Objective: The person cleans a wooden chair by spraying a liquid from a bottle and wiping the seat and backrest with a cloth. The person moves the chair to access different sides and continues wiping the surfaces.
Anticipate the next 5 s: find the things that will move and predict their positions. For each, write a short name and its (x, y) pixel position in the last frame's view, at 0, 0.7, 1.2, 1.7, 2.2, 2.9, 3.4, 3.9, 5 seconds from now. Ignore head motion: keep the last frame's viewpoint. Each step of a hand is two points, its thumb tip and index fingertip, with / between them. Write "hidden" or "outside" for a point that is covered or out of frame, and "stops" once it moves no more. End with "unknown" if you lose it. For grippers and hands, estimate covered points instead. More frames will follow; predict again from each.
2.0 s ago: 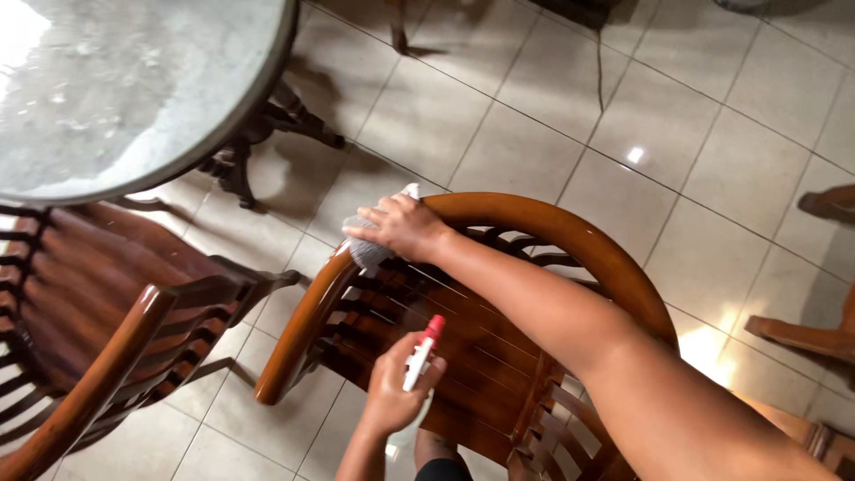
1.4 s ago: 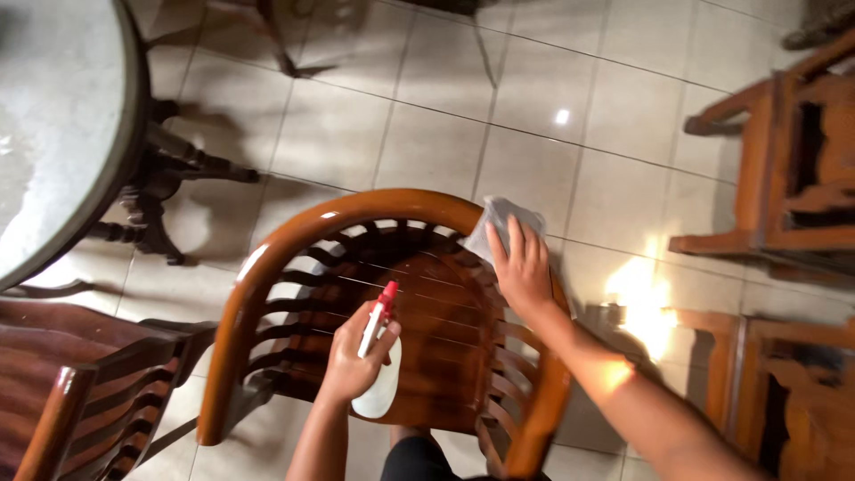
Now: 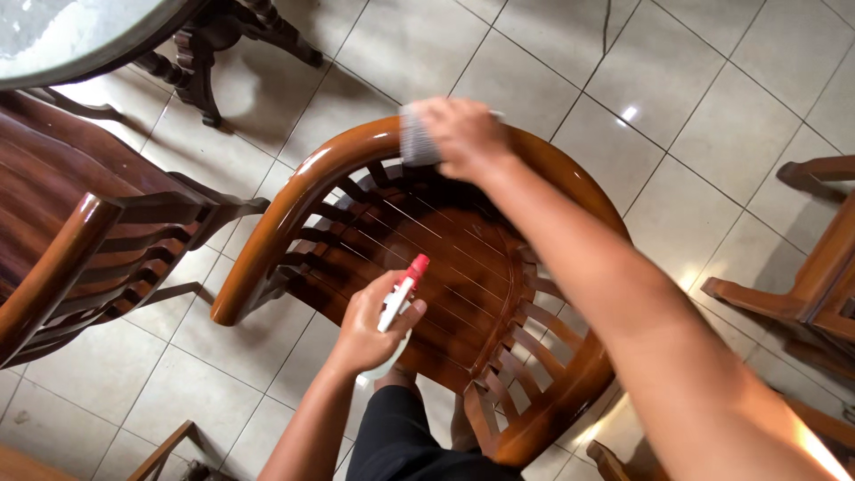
white spray bottle with red nozzle: (389, 327) (407, 332) (434, 450) (309, 435) (180, 313) (53, 303) (11, 219) outside (129, 316)
grey cleaning cloth: (430, 134) (568, 180) (534, 282) (471, 329) (395, 235) (234, 125) (299, 76) (201, 194) (301, 280)
left hand: (425, 301)/(415, 277) (437, 295)/(432, 275) (439, 393)/(434, 367) (294, 386)/(296, 365) (156, 244)/(173, 239) (53, 242)/(66, 230) (39, 184)/(59, 176) (32, 155)/(58, 148) (139, 289)/(154, 267)
right hand: (448, 162)/(422, 107) (550, 204)/(597, 160) (512, 287)/(566, 277) (453, 324)/(456, 320) (389, 239)/(394, 216) (243, 175)/(213, 132) (268, 101)/(283, 84) (185, 198)/(192, 183) (333, 259)/(303, 257)

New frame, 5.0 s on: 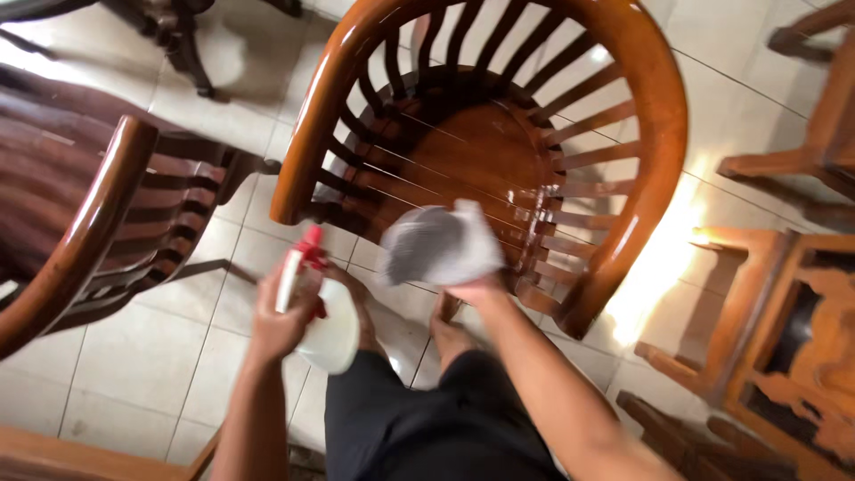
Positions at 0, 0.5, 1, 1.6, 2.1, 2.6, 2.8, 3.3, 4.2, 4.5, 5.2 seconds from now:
white spray bottle with red nozzle: (318, 307) (369, 310) (361, 306) (369, 284) (436, 255) (449, 257) (450, 258) (428, 250) (405, 257) stops
grey cleaning cloth: (441, 246) (530, 199) (380, 199) (511, 162) (467, 210) (532, 146) (511, 228) (483, 143) (430, 195) (521, 206) (488, 147)
left hand: (321, 278)/(323, 255) (371, 281)/(373, 284) (365, 287)/(365, 283) (387, 272)/(384, 259) (459, 244)/(454, 234) (466, 247)/(463, 242) (467, 249)/(465, 242) (444, 243)/(443, 235) (420, 248)/(420, 241) stops
right hand: (472, 219)/(437, 221) (556, 211)/(544, 186) (368, 241)/(365, 205) (486, 166)/(516, 146) (439, 227)/(455, 197) (503, 141)/(540, 134) (488, 214)/(523, 220) (449, 160)/(479, 137) (411, 226)/(421, 191) (483, 214)/(512, 193) (465, 161)/(482, 138)

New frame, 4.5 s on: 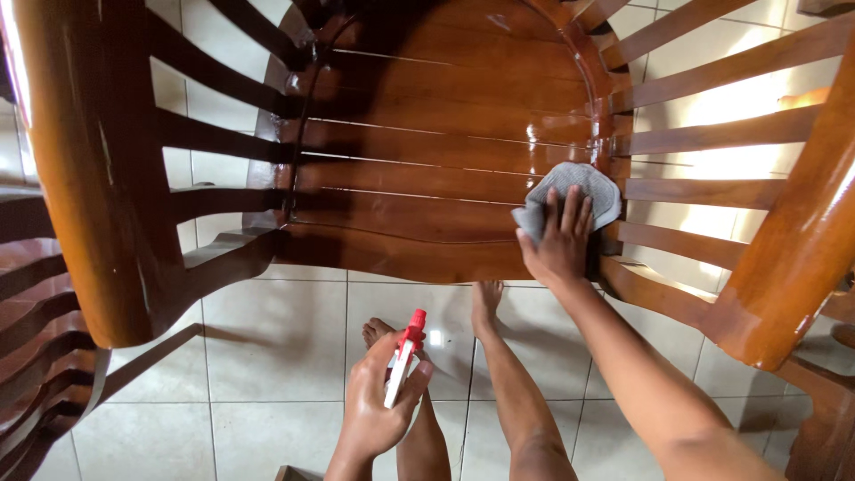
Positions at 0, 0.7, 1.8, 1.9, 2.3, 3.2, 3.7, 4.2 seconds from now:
white spray bottle with red nozzle: (402, 387) (397, 380) (425, 363) (429, 362) (435, 355) (466, 323) (344, 292) (320, 254)
grey cleaning cloth: (569, 203) (488, 129) (558, 195) (560, 194) (493, 151) (446, 184) (514, 173) (323, 101)
left hand: (429, 364)/(419, 341) (424, 355)/(416, 337) (448, 346)/(444, 325) (450, 345)/(446, 325) (457, 337)/(451, 317) (503, 310)/(492, 285) (376, 277)/(371, 255) (351, 239)/(348, 222)
right hand: (512, 231)/(548, 188) (458, 163)/(474, 119) (598, 204)/(622, 171) (568, 200)/(600, 171) (455, 183)/(487, 126) (417, 210)/(431, 159) (501, 160)/(552, 149) (306, 143)/(311, 79)

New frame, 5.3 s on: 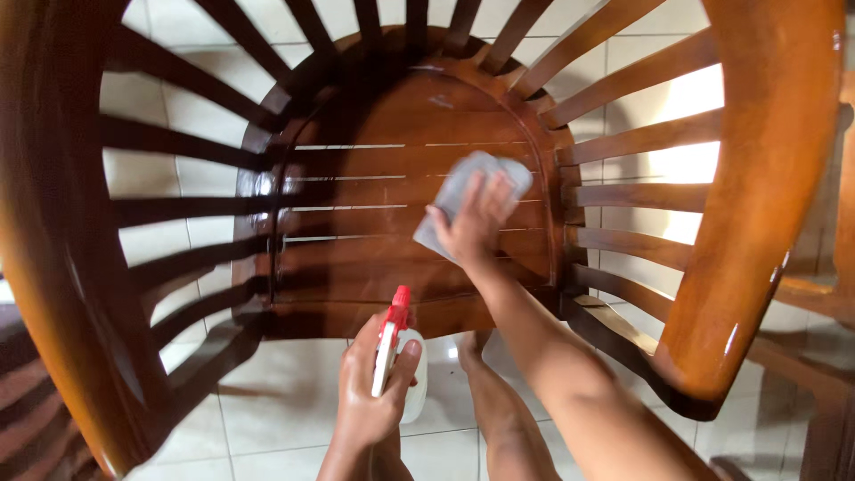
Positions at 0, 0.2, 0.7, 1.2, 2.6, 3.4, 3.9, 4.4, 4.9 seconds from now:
white spray bottle with red nozzle: (399, 366) (378, 393) outside outside outside outside stops
grey cleaning cloth: (473, 203) (374, 244) (451, 368) (309, 462) outside stops
glossy orange-brown wooden chair with curved slatted back: (414, 180) (414, 180) (414, 180) (414, 180) (414, 180) (425, 153) (438, 197) (456, 159) (536, 75)
left hand: (413, 339)/(409, 313) (387, 373)/(381, 353) outside outside unknown
right hand: (427, 215)/(476, 174) (363, 290)/(364, 227) (452, 399)/(425, 359) outside/(336, 443) outside (660, 252)/(761, 202) (725, 164)/(706, 166) (744, 207)/(735, 204) (733, 259)/(725, 259)

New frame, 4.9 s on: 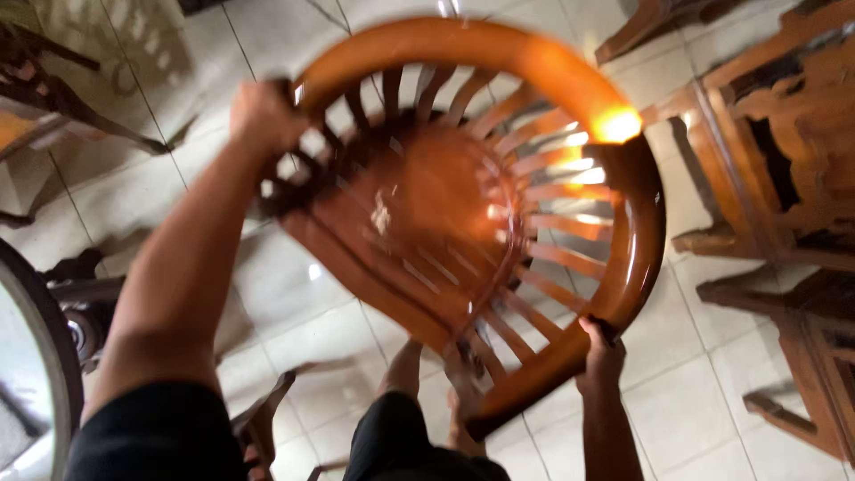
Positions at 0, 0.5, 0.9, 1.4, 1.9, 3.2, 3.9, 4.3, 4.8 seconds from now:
white spray bottle with red nozzle: outside outside outside outside outside outside outside outside (301, 446)
grey cleaning cloth: (11, 434) (11, 434) (11, 434) (11, 434) (11, 434) (11, 434) (11, 420) (216, 468) (365, 395)
glossy orange-brown wooden chair with curved slatted back: (441, 220) (420, 195) (397, 217) (386, 215) (387, 199) (385, 133) stops
left hand: (318, 125)/(295, 97) (355, 55)/(354, 47) (355, 90)/(350, 44) (332, 72)/(331, 32) (337, 108)/(322, 21) outside outside outside (271, 446)/(267, 417)
right hand: (587, 323)/(590, 317) (498, 354)/(494, 355) (462, 380)/(457, 378) (442, 371)/(434, 374) (421, 345)/(415, 343) (170, 412)/(175, 400) (35, 383)/(46, 379) (249, 434)/(245, 407) (383, 389)/(386, 353)

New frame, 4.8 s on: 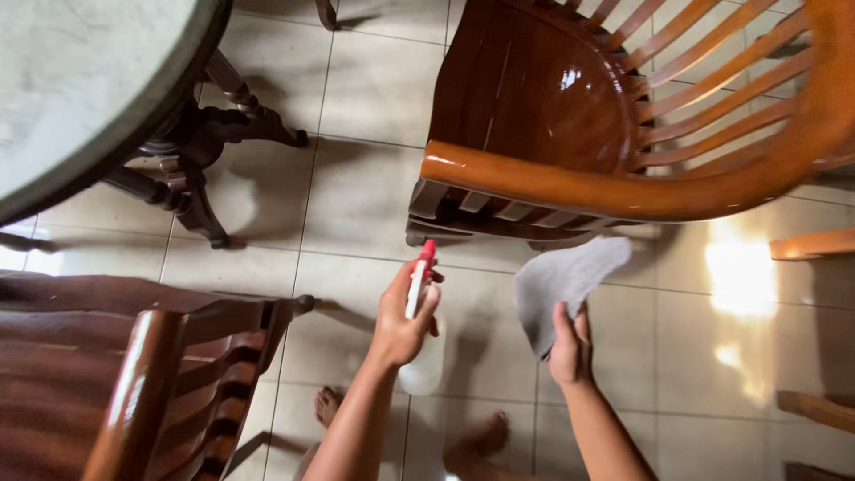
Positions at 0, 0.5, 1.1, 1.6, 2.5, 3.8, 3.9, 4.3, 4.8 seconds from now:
white spray bottle with red nozzle: (421, 331) (417, 323) (409, 336) (412, 337) (432, 353) (444, 348) (454, 343) (464, 346) (476, 354)
grey cleaning cloth: (564, 285) (502, 328) (451, 242) (443, 250) (547, 332) (495, 239) (504, 256) (493, 315) (620, 329)
left hand: (439, 285)/(434, 259) (436, 303)/(433, 274) (425, 316)/(426, 291) (425, 309)/(426, 291) (445, 333)/(451, 312) (476, 329)/(476, 305) (484, 328)/(486, 299) (484, 326)/(488, 307) (497, 336)/(499, 315)
right hand: (560, 302)/(564, 273) (519, 278)/(546, 256) (438, 204)/(448, 195) (427, 211)/(433, 198) (550, 280)/(560, 258) (468, 210)/(486, 195) (464, 220)/(479, 205) (504, 257)/(502, 238) (599, 269)/(604, 253)

